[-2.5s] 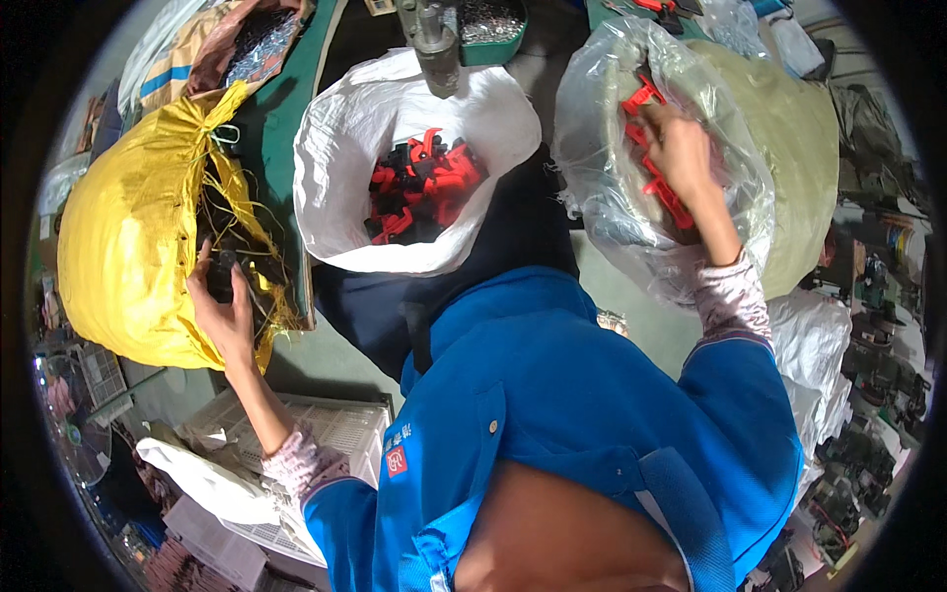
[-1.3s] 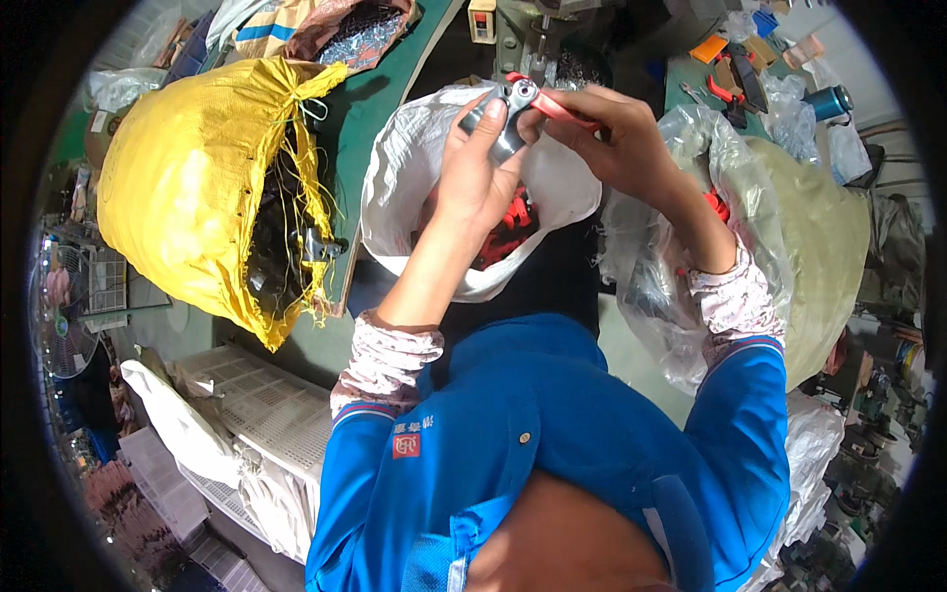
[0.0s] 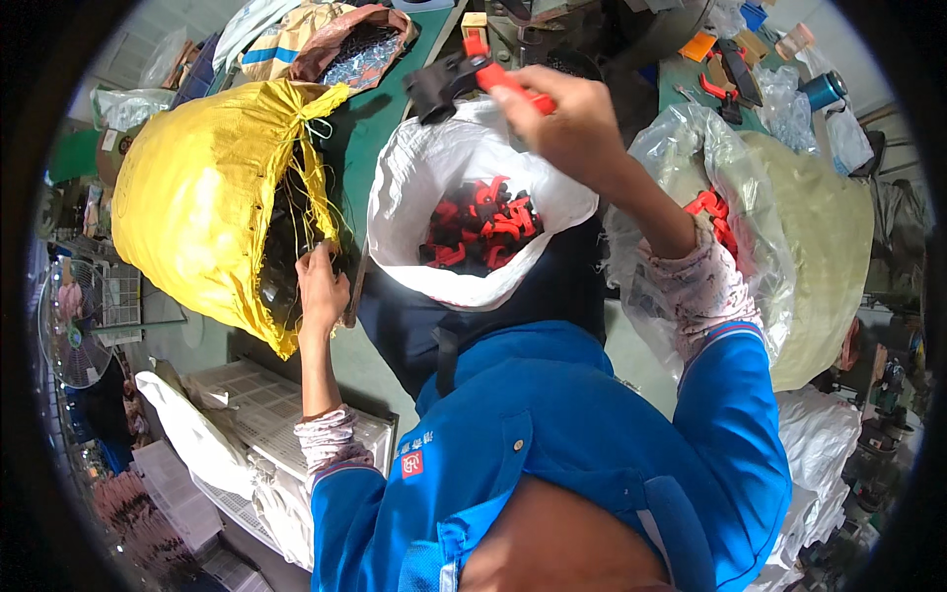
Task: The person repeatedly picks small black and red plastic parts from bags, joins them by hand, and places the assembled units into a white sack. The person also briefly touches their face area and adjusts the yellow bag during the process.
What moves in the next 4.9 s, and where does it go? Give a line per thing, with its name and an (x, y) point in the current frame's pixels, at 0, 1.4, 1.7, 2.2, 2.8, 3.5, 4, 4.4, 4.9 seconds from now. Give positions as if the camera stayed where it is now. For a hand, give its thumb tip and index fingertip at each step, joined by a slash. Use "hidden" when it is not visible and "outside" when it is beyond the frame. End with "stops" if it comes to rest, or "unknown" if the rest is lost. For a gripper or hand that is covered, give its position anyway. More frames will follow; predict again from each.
black plastic clamp part: hidden (248, 307) (243, 340) (230, 403) (440, 209) (492, 140) (506, 81) (488, 81) (467, 117)
red plastic lever: hidden hidden hidden hidden (690, 212) (530, 119) (554, 78) (555, 79) (462, 123)
left hand: (332, 270)/(329, 238) (249, 317)/(243, 297) (237, 345)/(236, 334) (211, 406)/(220, 380) (415, 208)/(432, 189) (490, 121)/(501, 109) (498, 53)/(516, 69) (433, 74)/(473, 86) (389, 131)/(426, 133)
right hand: (491, 105)/(500, 83) (536, 76)/(539, 70) (542, 62)/(543, 60) (534, 49)/(538, 48) (704, 214)/(700, 195) (546, 133)/(530, 116) (552, 88)/(556, 92) (548, 82)/(552, 90) (500, 142)/(484, 114)

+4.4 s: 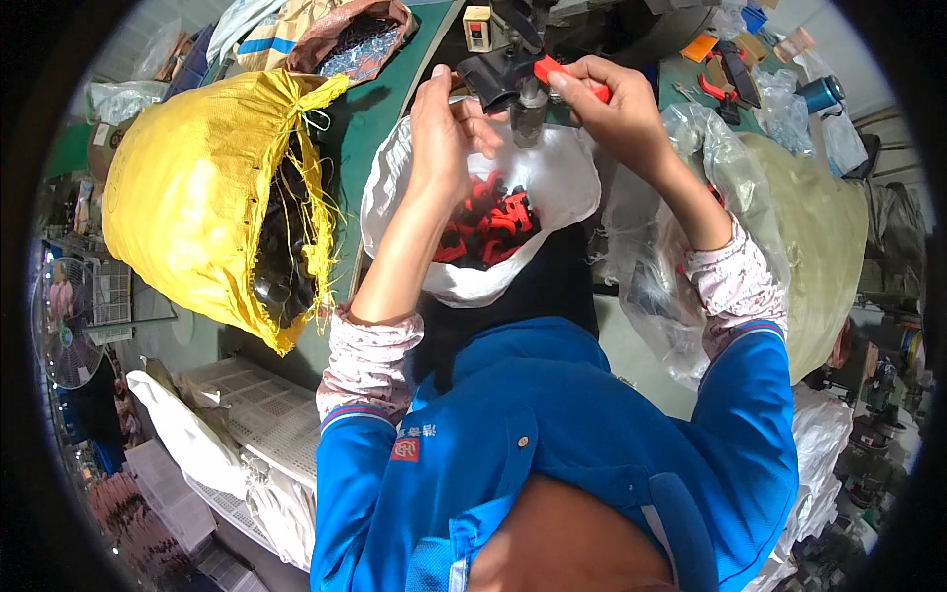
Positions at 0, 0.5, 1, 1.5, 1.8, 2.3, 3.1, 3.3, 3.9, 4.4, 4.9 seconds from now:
black plastic clamp part: (494, 75) (471, 111) (449, 146) (453, 152) (455, 163) hidden hidden hidden hidden hidden hidden
red plastic lever: (562, 75) (467, 118) (469, 182) (462, 185) (463, 189) hidden hidden hidden hidden hidden hidden
torn scrap of clear plastic: hidden hidden hidden hidden hidden hidden hidden hidden hidden (626, 288) (581, 287)
left hand: (438, 66)/(477, 80) (390, 124)/(427, 126) (424, 164)/(429, 146) (432, 165)/(443, 156) (426, 167)/(429, 163) (580, 251)/(592, 248) (576, 253)/(581, 247) (566, 265)/(572, 270) (589, 240)/(598, 243) (632, 275)/(638, 277) (592, 277)/(593, 279)
right hand: (556, 79)/(558, 87) (506, 138)/(491, 109) (492, 186)/(480, 177) (495, 190)/(482, 177) (495, 201)/(481, 175) (595, 303)/(594, 293) (616, 319)/(603, 315) (641, 292)/(616, 293) (704, 302)/(690, 307) (703, 296)/(689, 302) (609, 258)/(592, 263)

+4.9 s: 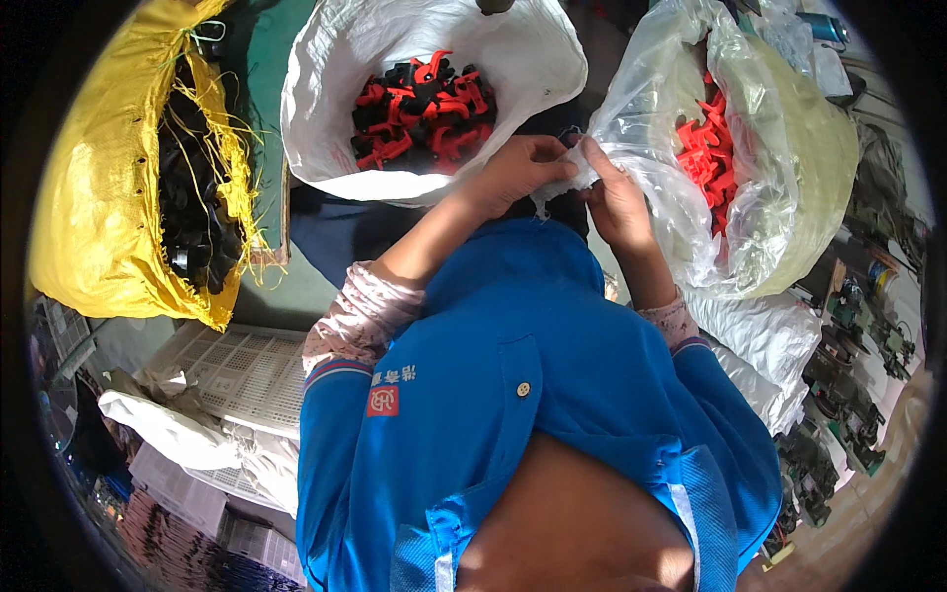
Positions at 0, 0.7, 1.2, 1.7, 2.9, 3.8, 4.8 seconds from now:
torn scrap of clear plastic: (562, 178) (571, 175) (552, 180) (465, 90) outside outside (434, 18)
cylindrical metal die rod: outside outside outside outside outside outside (512, 10)
left hand: (576, 165)/(575, 167) (584, 149)/(585, 169) (581, 173)/(568, 196) (444, 41)/(488, 56) outside outside outside
right hand: (596, 144)/(573, 149) (597, 124)/(577, 136) (566, 131)/(556, 142) (536, 170)/(521, 179) outside outside outside

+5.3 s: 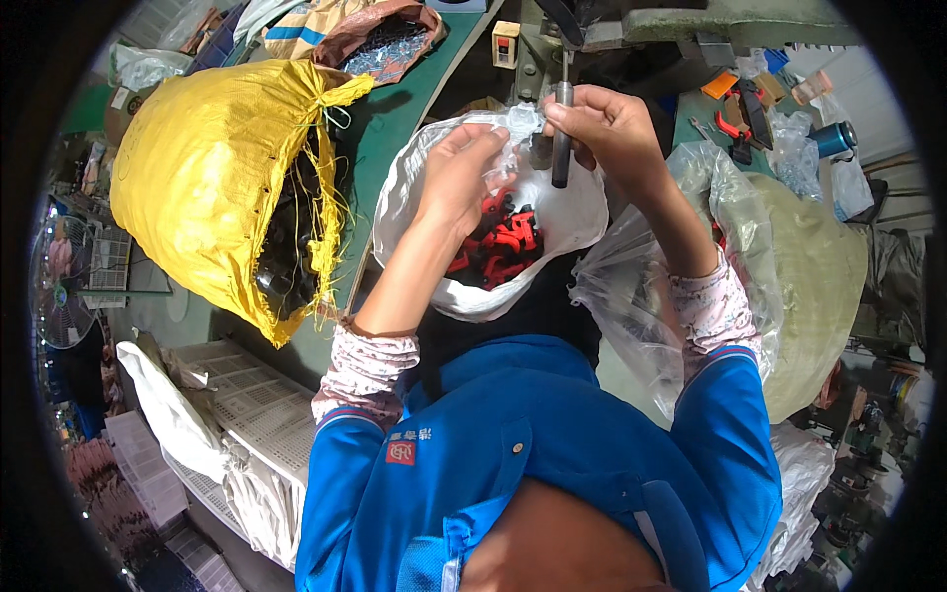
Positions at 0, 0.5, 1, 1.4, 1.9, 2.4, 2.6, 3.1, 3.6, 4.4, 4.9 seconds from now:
black plastic clamp part: hidden hidden hidden hidden hidden hidden hidden hidden hidden (238, 246) (491, 195)
torn scrap of clear plastic: (516, 127) (522, 125) (528, 129) (542, 127) (550, 125) (546, 116) (547, 120) (551, 130) (554, 139) stops
cylindrical metal die rod: (562, 133) (551, 124) (554, 97) (559, 89) (561, 98) (555, 104) hidden hidden hidden (553, 109) (553, 109)
left hand: (501, 132)/(499, 134) (516, 122)/(515, 120) (524, 126)/(525, 125) (534, 129)/(529, 127) (538, 125)/(536, 124) (485, 138)/(492, 134) (485, 149)/(492, 144) (446, 161)/(451, 153) (276, 279)/(274, 256) (260, 257)/(231, 234) (464, 179)/(481, 175)
right hand: (553, 113)/(544, 110) (551, 104)/(542, 99) (548, 85)/(544, 74) (552, 79)/(551, 71) (556, 98)/(552, 81) (555, 78)/(545, 87) (554, 92)/(539, 96) (566, 87)/(547, 91) (596, 105)/(575, 92) (693, 271)/(698, 255) (720, 266)/(712, 261)

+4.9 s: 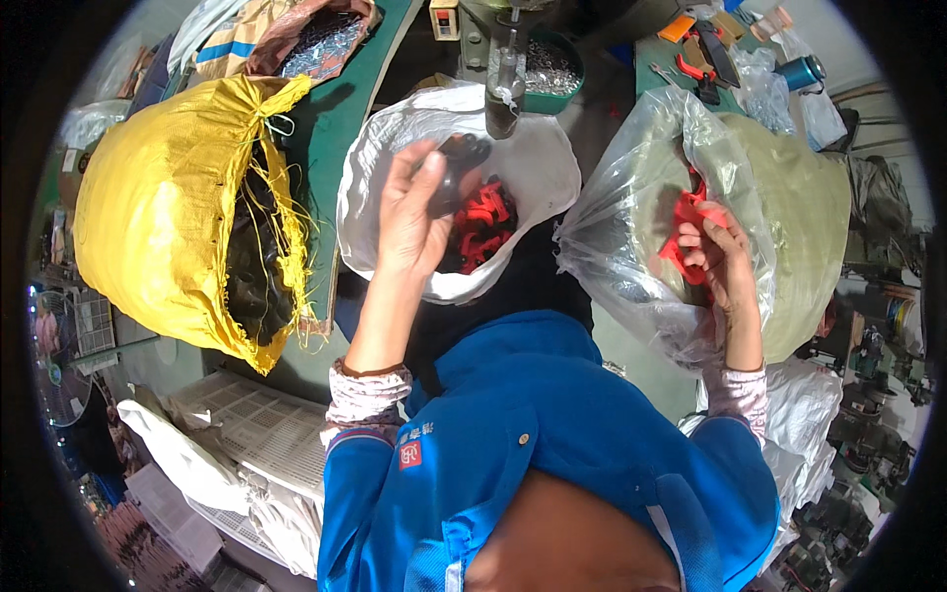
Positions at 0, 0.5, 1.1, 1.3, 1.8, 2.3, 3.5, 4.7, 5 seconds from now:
black plastic clamp part: (456, 167) (455, 130) (480, 58) (480, 63) (484, 59) (422, 119) (419, 150) hidden hidden
red plastic lever: (695, 222) (528, 109) (542, 42) (538, 64) (533, 59) (439, 141) (435, 181) (451, 210) hidden
left hand: (425, 155)/(442, 148) (459, 116)/(470, 108) (471, 30)/(491, 38) (462, 38)/(489, 62) (450, 35)/(480, 56) (383, 130)/(412, 128) (395, 166)/(408, 155) (284, 270)/(276, 257) (386, 155)/(346, 119)
right hand: (707, 207)/(698, 202) (547, 121)/(528, 117) (543, 54)/(545, 46) (535, 73)/(537, 78) (533, 59)/(531, 68) (484, 149)/(467, 121) (470, 185)/(454, 170) (474, 216)/(469, 205) (507, 217)/(501, 205)

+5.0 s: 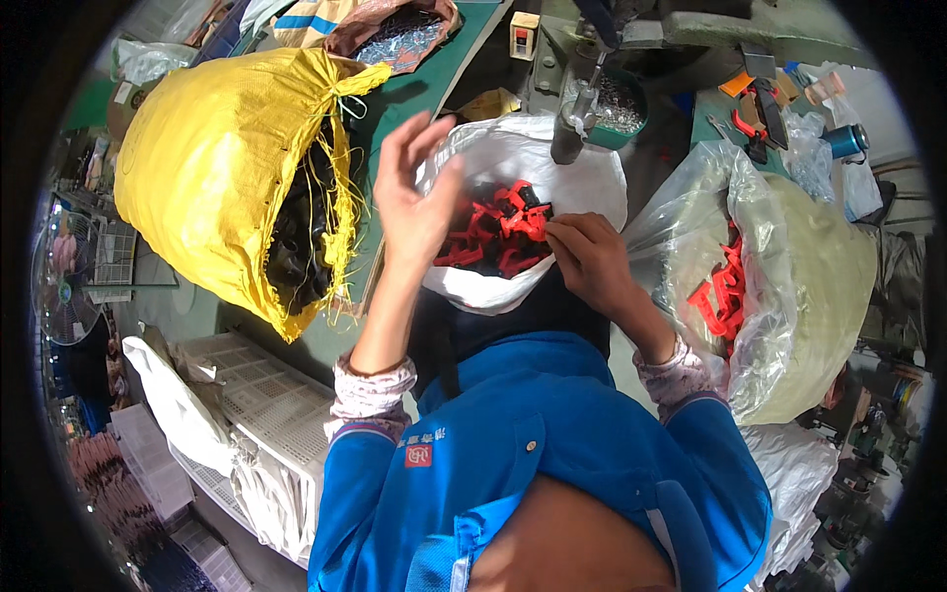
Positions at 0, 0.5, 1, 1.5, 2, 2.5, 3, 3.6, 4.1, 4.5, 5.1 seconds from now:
small metal rivet: hidden hidden hidden hidden hidden (608, 48) (466, 110) (473, 153) (499, 173) (496, 173) (512, 178)
left hand: (458, 159)/(426, 118) (537, 91)/(504, 40) (564, 52)/(562, 32) (471, 93)/(468, 76) (526, 83)/(502, 39) (593, 52)/(582, 25) (451, 109)/(459, 91) (461, 158)/(458, 132) (496, 180)/(476, 141) (481, 175)/(488, 163) (501, 185)/(493, 168)
right hand: (556, 240)/(553, 228) (586, 271)/(585, 261) (571, 285)/(570, 273) (607, 231)/(596, 225) (618, 262)/(607, 254) (611, 274)/(602, 264) (567, 258)/(554, 250) (533, 226)/(520, 221) (526, 186)/(506, 187) (527, 189)/(512, 191) (540, 191)/(525, 185)

